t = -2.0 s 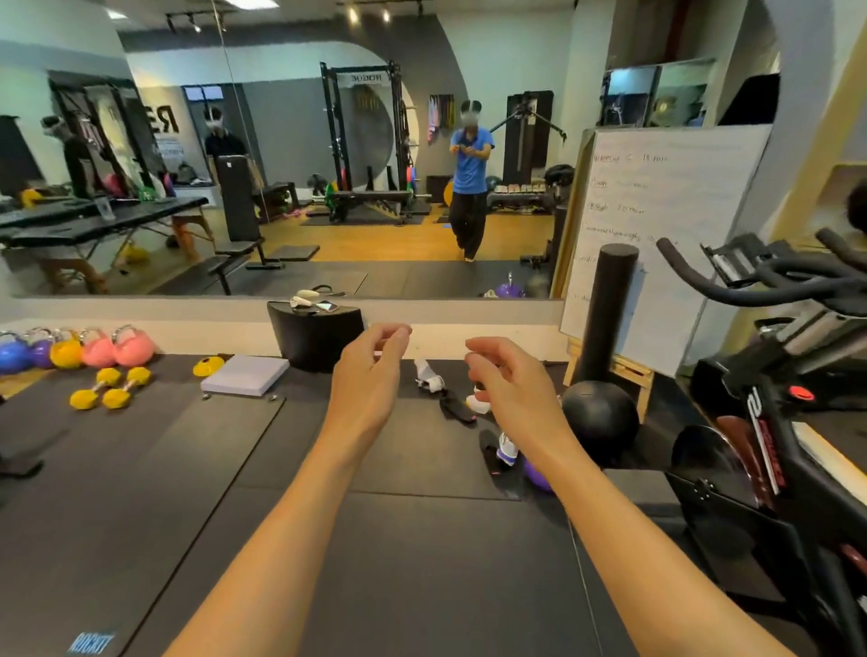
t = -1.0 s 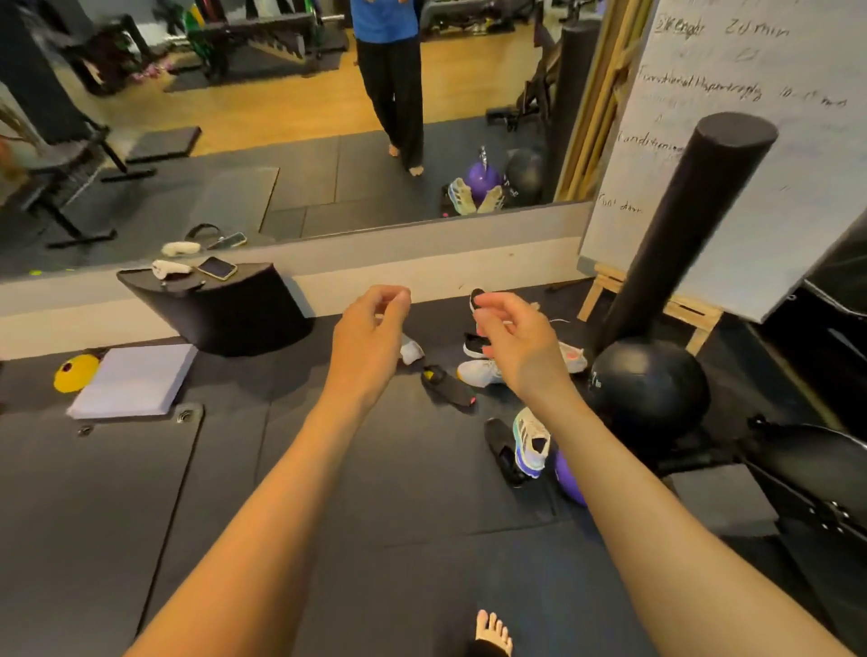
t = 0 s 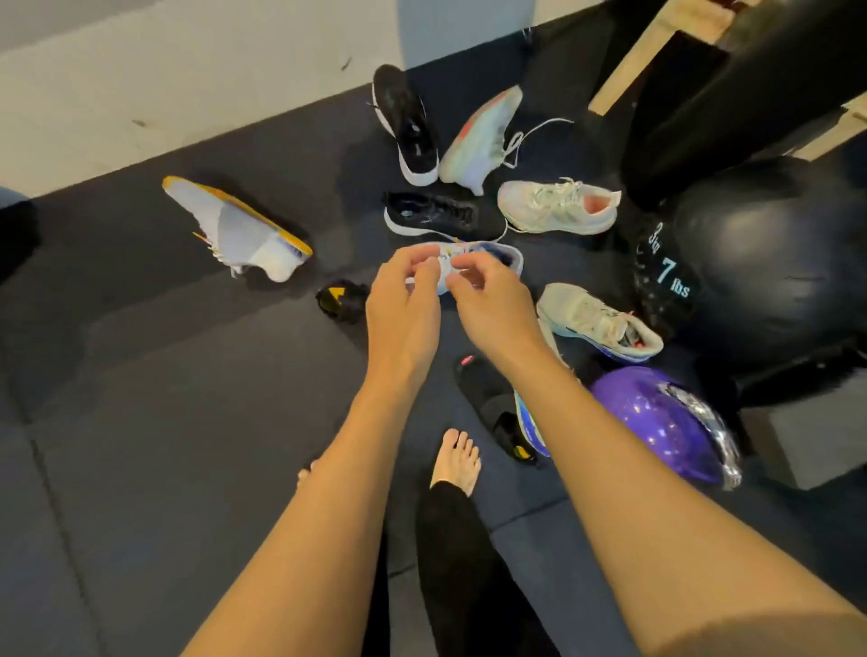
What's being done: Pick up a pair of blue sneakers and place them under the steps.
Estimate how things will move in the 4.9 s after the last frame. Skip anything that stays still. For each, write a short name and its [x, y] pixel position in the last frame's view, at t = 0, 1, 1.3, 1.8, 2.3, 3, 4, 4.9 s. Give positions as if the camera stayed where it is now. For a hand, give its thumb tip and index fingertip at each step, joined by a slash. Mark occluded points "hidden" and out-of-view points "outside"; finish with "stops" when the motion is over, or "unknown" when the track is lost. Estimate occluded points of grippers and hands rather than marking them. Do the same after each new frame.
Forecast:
light blue sneaker with orange sole: [241, 233] [241, 233] [241, 233] [241, 233] [230, 212] [240, 238] [223, 257] hidden
light blue sneaker with orange sole: [467, 261] [436, 271] [411, 254] [314, 189] [307, 211] [313, 210] [266, 241] hidden
left hand: [427, 263]/[443, 250] [400, 220]/[408, 221] [301, 193]/[298, 187] [245, 241]/[237, 260] [251, 226]/[244, 225] [247, 259]/[247, 260] [253, 284]/[246, 277] unknown
right hand: [454, 273]/[449, 259] [432, 279]/[461, 245] [386, 233]/[405, 218] [320, 170]/[329, 167] [314, 223]/[314, 195] [324, 226]/[332, 224] [283, 282]/[282, 266] unknown

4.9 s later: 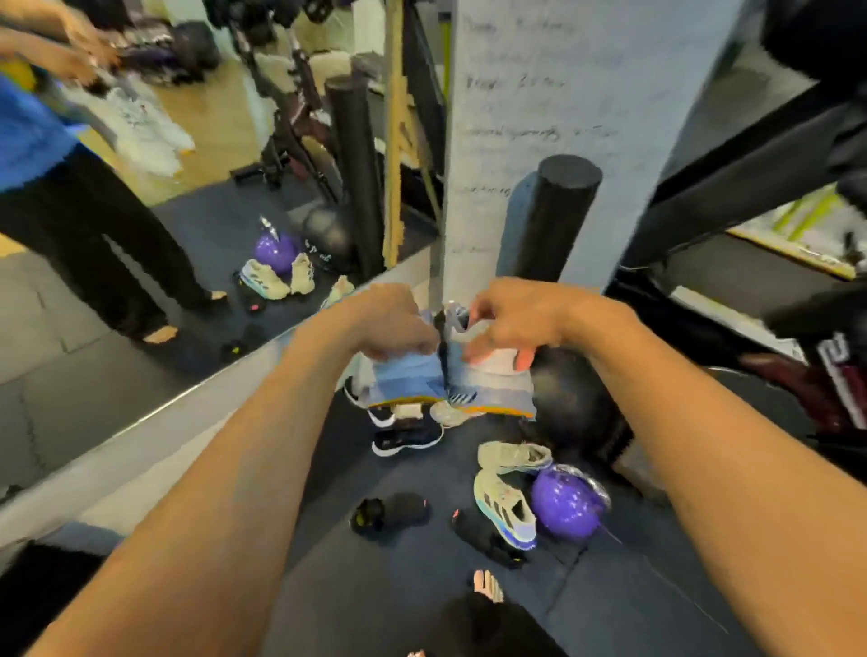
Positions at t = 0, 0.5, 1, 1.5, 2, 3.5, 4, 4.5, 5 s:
light blue sneaker with orange sole: [400, 375] outside hidden hidden hidden hidden hidden hidden hidden
left hand: [429, 344]/[412, 348] outside unknown
right hand: [463, 356]/[477, 341] outside unknown

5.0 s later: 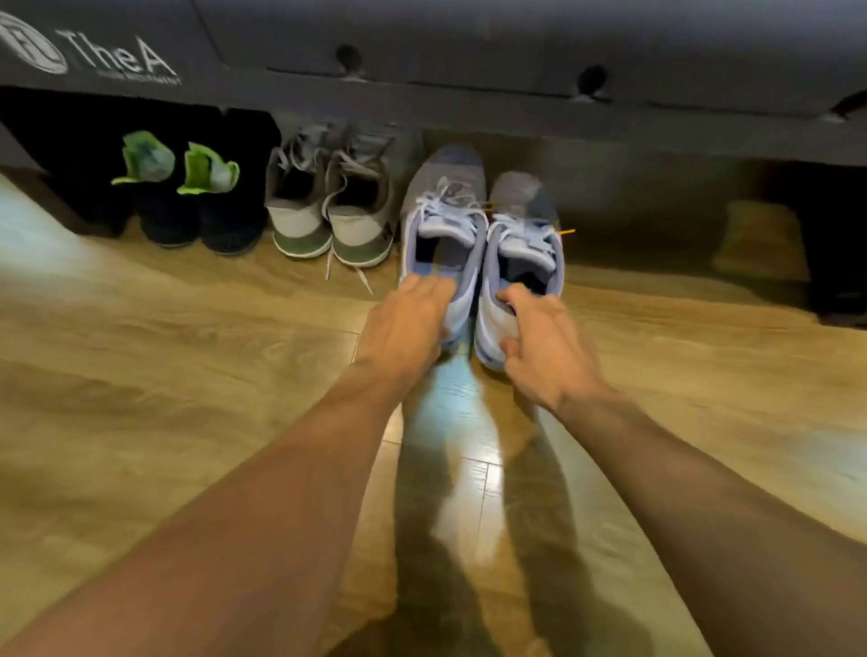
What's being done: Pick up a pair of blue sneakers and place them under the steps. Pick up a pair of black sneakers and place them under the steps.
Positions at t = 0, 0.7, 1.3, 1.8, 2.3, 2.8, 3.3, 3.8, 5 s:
light blue sneaker with orange sole: [442, 244] [455, 202] outside outside hidden hidden hidden hidden hidden
light blue sneaker with orange sole: [520, 260] [517, 204] hidden hidden hidden hidden hidden hidden hidden
left hand: [436, 326]/[442, 305] [450, 263]/[456, 238] outside unknown
right hand: [512, 339]/[499, 301] [512, 287]/[499, 248] unknown

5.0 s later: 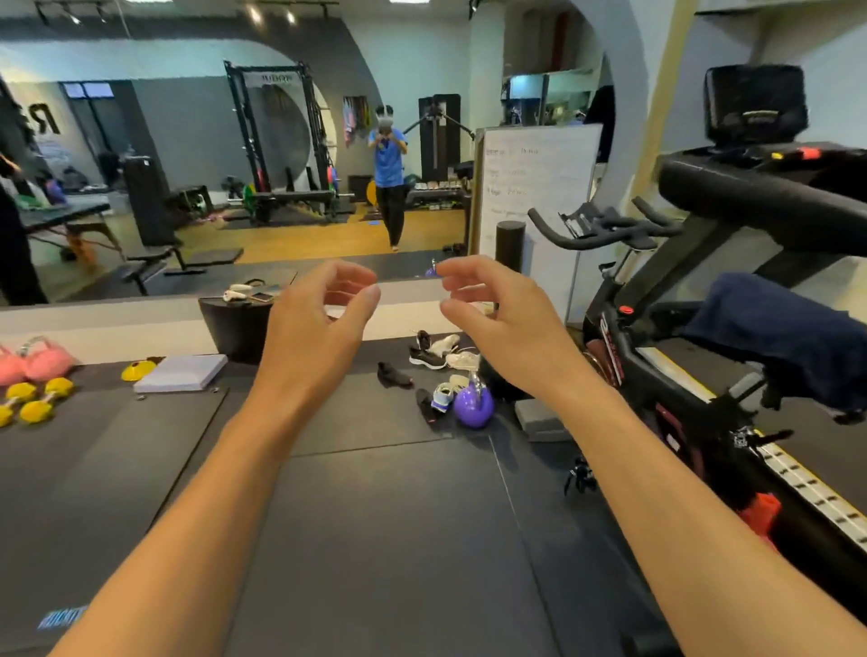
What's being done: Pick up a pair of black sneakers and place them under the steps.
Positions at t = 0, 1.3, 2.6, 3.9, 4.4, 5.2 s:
black strap sneaker with pink accents: [394, 377] [394, 377] [394, 377] [393, 371] [397, 318] [441, 196]
black strap sneaker with pink accents: [427, 406] [427, 406] [425, 402] [406, 378] [409, 317] [449, 193]
left hand: [375, 281]/[381, 274] [388, 249]/[391, 250] [408, 374]/[407, 376] [381, 369]/[384, 371] [404, 303]/[406, 305] [443, 169]/[445, 170]
right hand: [443, 296]/[435, 263] [400, 257]/[400, 253] [412, 395]/[417, 398] [396, 373]/[397, 373] [406, 304]/[410, 304] [437, 169]/[438, 169]

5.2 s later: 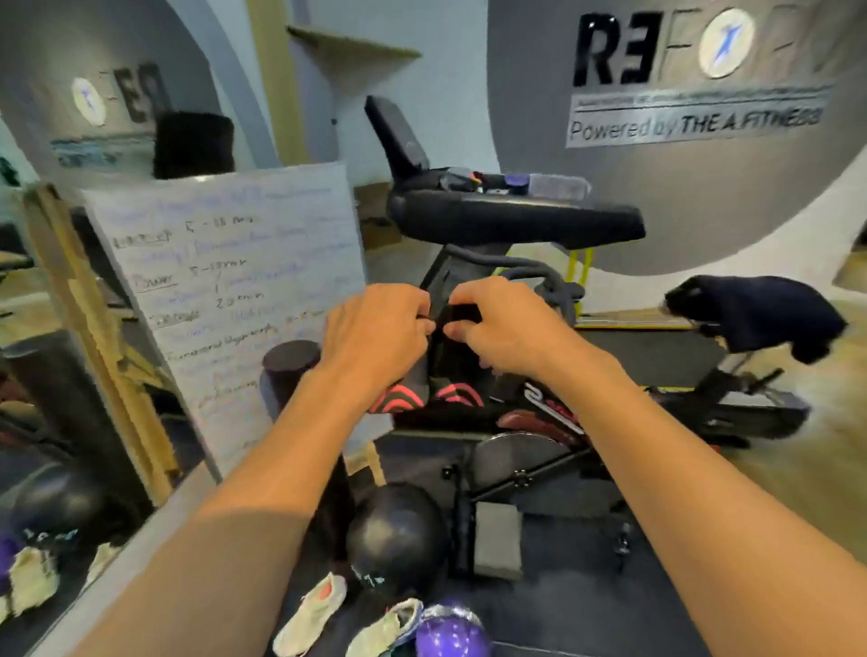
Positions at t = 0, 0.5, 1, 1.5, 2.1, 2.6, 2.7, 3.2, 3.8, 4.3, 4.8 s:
black strap sneaker with pink accents: [405, 389] outside outside outside outside outside outside outside outside outside outside
black strap sneaker with pink accents: [458, 368] outside outside outside outside outside outside outside outside outside outside
left hand: [430, 314]/[422, 314] outside outside outside outside outside outside outside outside outside outside
right hand: [446, 323]/[448, 323] outside outside outside outside outside outside outside outside outside outside

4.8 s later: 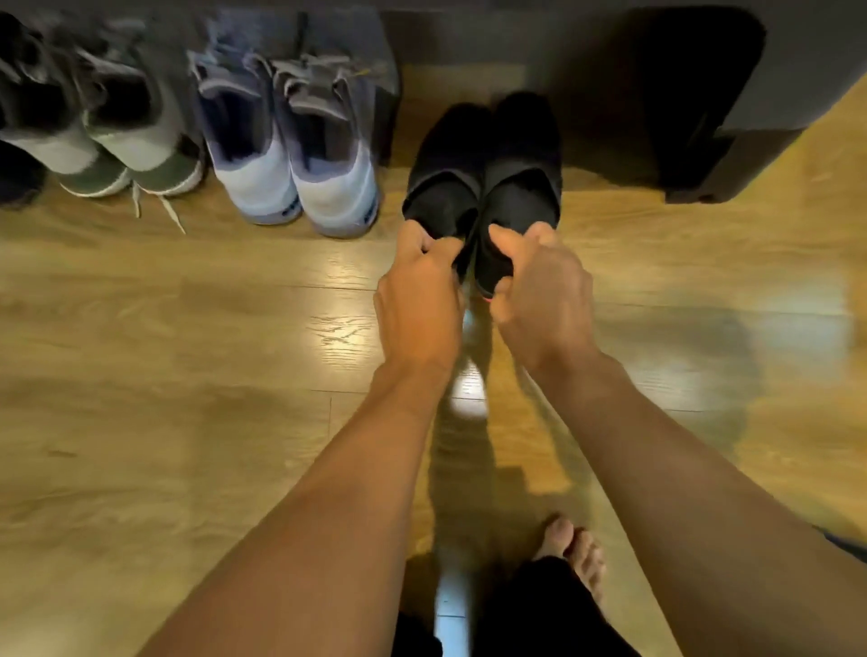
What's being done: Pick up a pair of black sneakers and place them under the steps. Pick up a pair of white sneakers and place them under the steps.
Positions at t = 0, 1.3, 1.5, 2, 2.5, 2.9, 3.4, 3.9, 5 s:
black strap sneaker with pink accents: [446, 183] [434, 95] [434, 94] hidden hidden hidden hidden hidden hidden
black strap sneaker with pink accents: [519, 183] [510, 94] [510, 94] hidden hidden hidden hidden hidden hidden
left hand: [443, 271]/[456, 260] [439, 168]/[457, 127] [449, 159]/[457, 122] unknown
right hand: [514, 271]/[499, 210] [495, 166]/[479, 117] [488, 175]/[481, 121] unknown

